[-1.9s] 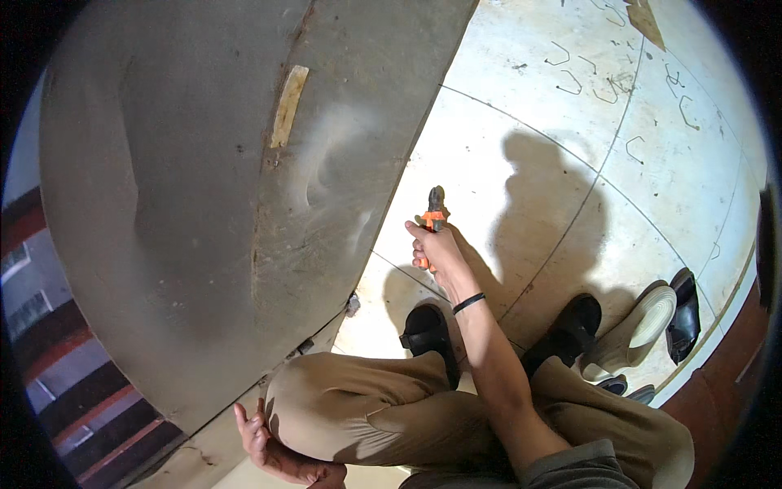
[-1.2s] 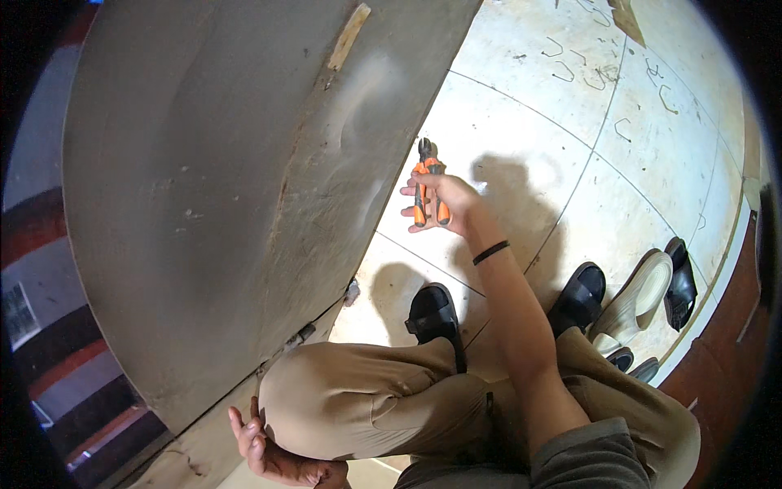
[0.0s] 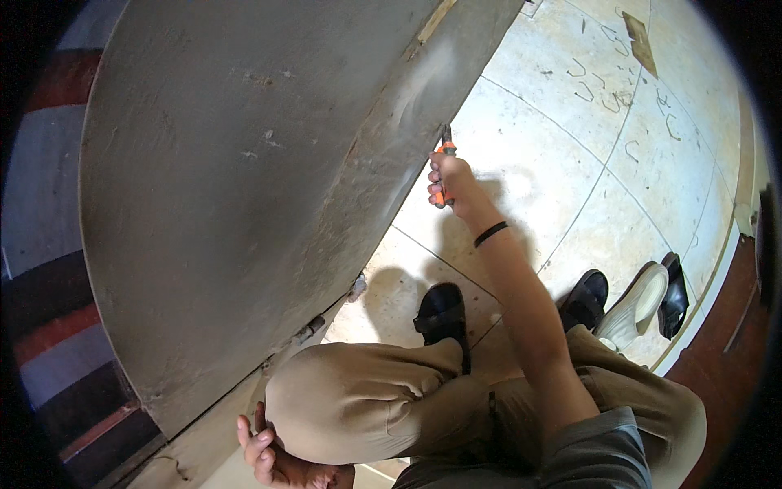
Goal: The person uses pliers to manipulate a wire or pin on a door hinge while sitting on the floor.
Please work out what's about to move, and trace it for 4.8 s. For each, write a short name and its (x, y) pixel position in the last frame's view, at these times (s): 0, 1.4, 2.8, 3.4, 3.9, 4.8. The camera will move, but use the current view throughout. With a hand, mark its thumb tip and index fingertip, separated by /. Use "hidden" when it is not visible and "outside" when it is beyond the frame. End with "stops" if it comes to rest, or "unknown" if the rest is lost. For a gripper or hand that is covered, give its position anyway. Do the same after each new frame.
orange and grey cutting pliers: (446, 156) (444, 149) (444, 151) (446, 147) (448, 156) (484, 163)
left hand: (340, 487)/(251, 449) outside/(251, 431) outside/(249, 441) outside/(249, 447) (311, 484)/(248, 433) outside/(260, 437)
right hand: (431, 157)/(436, 168) (436, 158)/(436, 171) (428, 156)/(432, 165) (428, 157)/(428, 164) (431, 149)/(435, 162) (473, 168)/(470, 167)

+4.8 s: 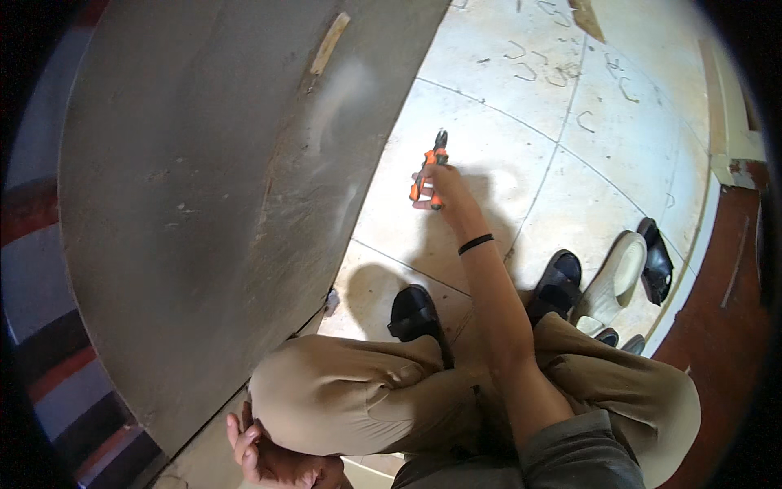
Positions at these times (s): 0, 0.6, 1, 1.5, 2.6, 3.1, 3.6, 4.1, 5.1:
orange and grey cutting pliers: (435, 164) (386, 166) (389, 166) (387, 162) (410, 182) (390, 164) (382, 164) (397, 161) (450, 173)
left hand: outside/(241, 446) outside/(240, 453) outside/(235, 446) outside/(237, 443) outside/(244, 456) outside/(245, 456) outside/(242, 454) outside/(242, 459) outside/(245, 466)
right hand: (424, 171)/(423, 169) (374, 186)/(402, 184) (377, 183)/(408, 179) (378, 177)/(391, 180) (398, 193)/(397, 188) (384, 177)/(386, 182) (373, 177)/(396, 172) (380, 171)/(384, 176) (441, 175)/(435, 175)

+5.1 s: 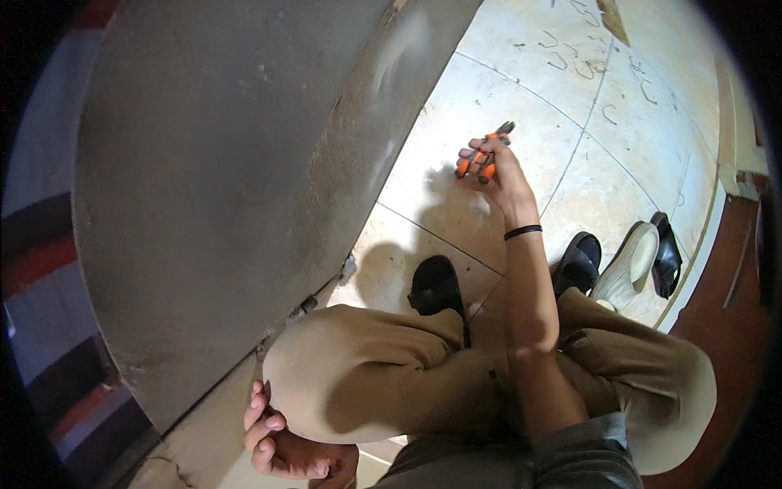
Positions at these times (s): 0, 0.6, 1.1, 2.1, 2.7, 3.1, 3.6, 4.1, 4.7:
orange and grey cutting pliers: (491, 145) (496, 146) (472, 142) (622, 148) (508, 34) (513, 8) outside outside outside
left hand: outside/(260, 444) outside/(454, 487) outside/(492, 473) (414, 353)/(304, 308) (383, 275)/(268, 276) (352, 242)/(262, 229) (351, 238)/(250, 229) (349, 236)/(249, 235) (353, 241)/(252, 237)
right hand: (483, 145)/(475, 146) (492, 143)/(482, 140) (471, 141)/(468, 137) (623, 158)/(622, 164) (506, 32)/(494, 36) (509, 12)/(502, 13) outside/(510, 4) outside outside

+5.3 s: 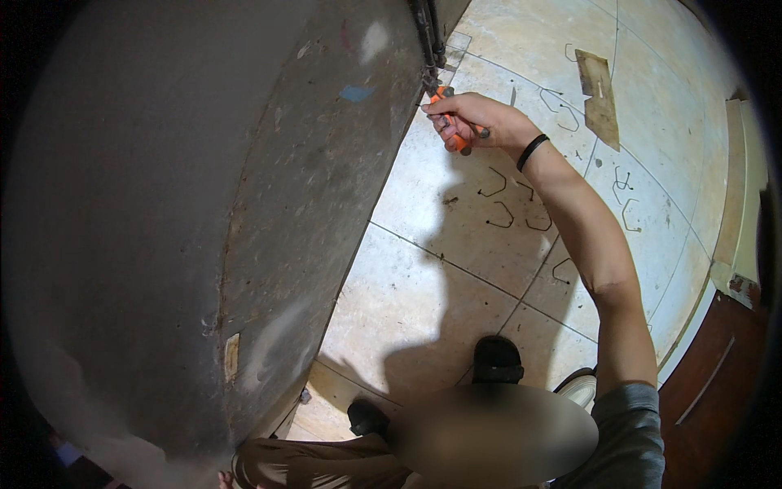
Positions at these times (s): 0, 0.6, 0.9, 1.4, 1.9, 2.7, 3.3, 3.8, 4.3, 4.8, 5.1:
orange and grey cutting pliers: (445, 105) (444, 104) (442, 104) (442, 115) (474, 129) (449, 125) (433, 115) stops
left hand: (258, 484)/(220, 481) (259, 486)/(221, 487) (257, 487)/(221, 488) (259, 487)/(223, 486) (263, 484)/(223, 483) (254, 487)/(225, 487) outside outside (261, 485)/(210, 472) (265, 484)/(217, 471) (267, 481)/(230, 464)
right hand: (427, 107)/(444, 118) (432, 113)/(446, 127) (431, 115)/(444, 124) (427, 90)/(430, 104) (476, 107)/(460, 114) (435, 122)/(438, 136) (421, 118)/(435, 132) (410, 108)/(427, 116) (425, 129)/(433, 134) (420, 94)/(431, 115) (433, 87)/(436, 108)

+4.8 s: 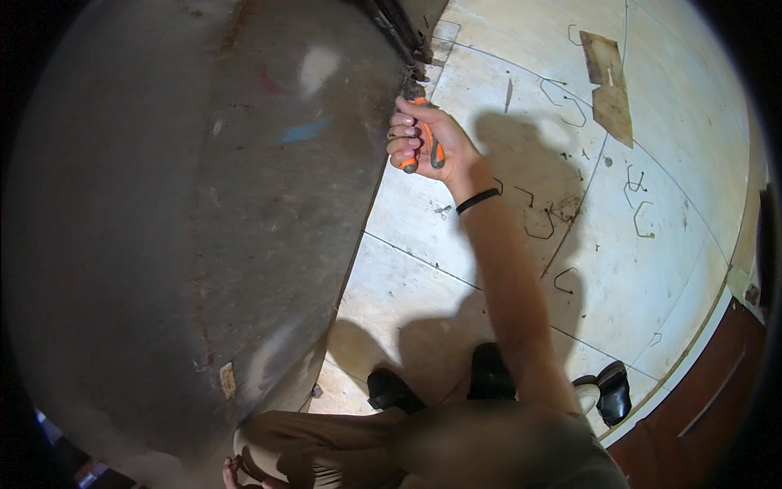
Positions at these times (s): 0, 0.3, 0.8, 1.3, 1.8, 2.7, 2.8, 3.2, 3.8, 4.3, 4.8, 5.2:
orange and grey cutting pliers: (420, 119) (417, 119) (415, 122) (413, 120) (429, 113) (449, 139) (459, 146) (466, 126) (451, 105) (439, 102) stops
left hand: (264, 481)/(225, 469) (266, 478)/(236, 463) (268, 476)/(242, 463) (266, 477)/(243, 464) (266, 477)/(243, 467) (267, 479)/(242, 467) (268, 482)/(242, 470) outside outside stops
right hand: (400, 99)/(413, 121) (414, 89)/(417, 114) (416, 84)/(418, 99) (409, 89)/(409, 103) (404, 113)/(412, 129) (432, 131)/(422, 140) (444, 144)/(441, 151) (455, 131)/(464, 143) (449, 121)/(468, 104) (435, 117)/(454, 104) (425, 117)/(446, 105) (432, 111)/(457, 101)

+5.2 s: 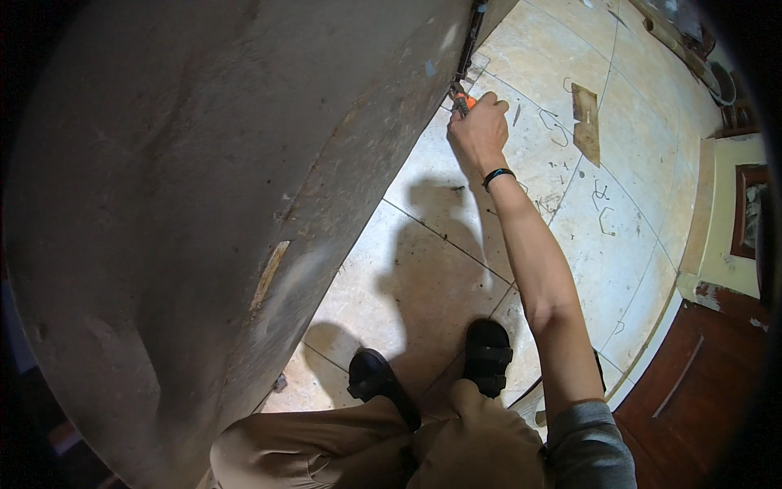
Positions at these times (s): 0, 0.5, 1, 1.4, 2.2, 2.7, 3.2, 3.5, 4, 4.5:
left hand: outside outside outside outside (431, 145)/(445, 153) (467, 86)/(481, 92) (480, 75)/(490, 83) (481, 74)/(490, 81) (487, 89)/(484, 96) (485, 89)/(469, 105)
right hand: (462, 111)/(482, 109) (457, 114)/(475, 112) (474, 111)/(478, 117) (466, 114)/(471, 116) (479, 116)/(485, 112) (483, 98)/(489, 101) (488, 95)/(491, 97) (487, 94)/(490, 95) (485, 110)/(487, 112) (475, 124)/(478, 122)

